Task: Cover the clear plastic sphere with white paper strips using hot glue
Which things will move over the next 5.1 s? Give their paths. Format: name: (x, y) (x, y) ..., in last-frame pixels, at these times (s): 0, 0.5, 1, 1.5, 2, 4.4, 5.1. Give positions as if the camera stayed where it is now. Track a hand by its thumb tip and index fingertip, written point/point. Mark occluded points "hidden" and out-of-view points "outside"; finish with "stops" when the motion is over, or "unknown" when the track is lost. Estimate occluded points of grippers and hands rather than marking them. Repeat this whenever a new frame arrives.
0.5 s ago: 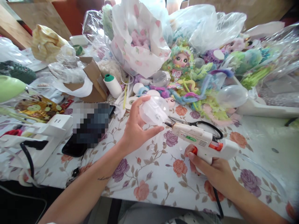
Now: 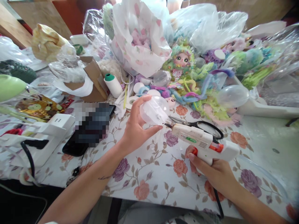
clear plastic sphere with white paper strips: (155, 111) (155, 111) (155, 111) (155, 111) (154, 110) (154, 110) (159, 118)
white hot glue gun: (202, 142) (200, 145) (200, 144) (202, 143) (202, 144) (202, 144) (238, 128)
left hand: (167, 129)/(151, 99) (165, 129)/(152, 99) (166, 129)/(152, 99) (167, 128)/(152, 99) (166, 128)/(151, 99) (166, 127)/(150, 98) (167, 130)/(156, 103)
right hand: (188, 151)/(192, 160) (185, 153)/(193, 166) (183, 154)/(192, 166) (186, 153)/(192, 161) (186, 154)/(192, 161) (189, 152)/(193, 162) (209, 132)/(207, 129)

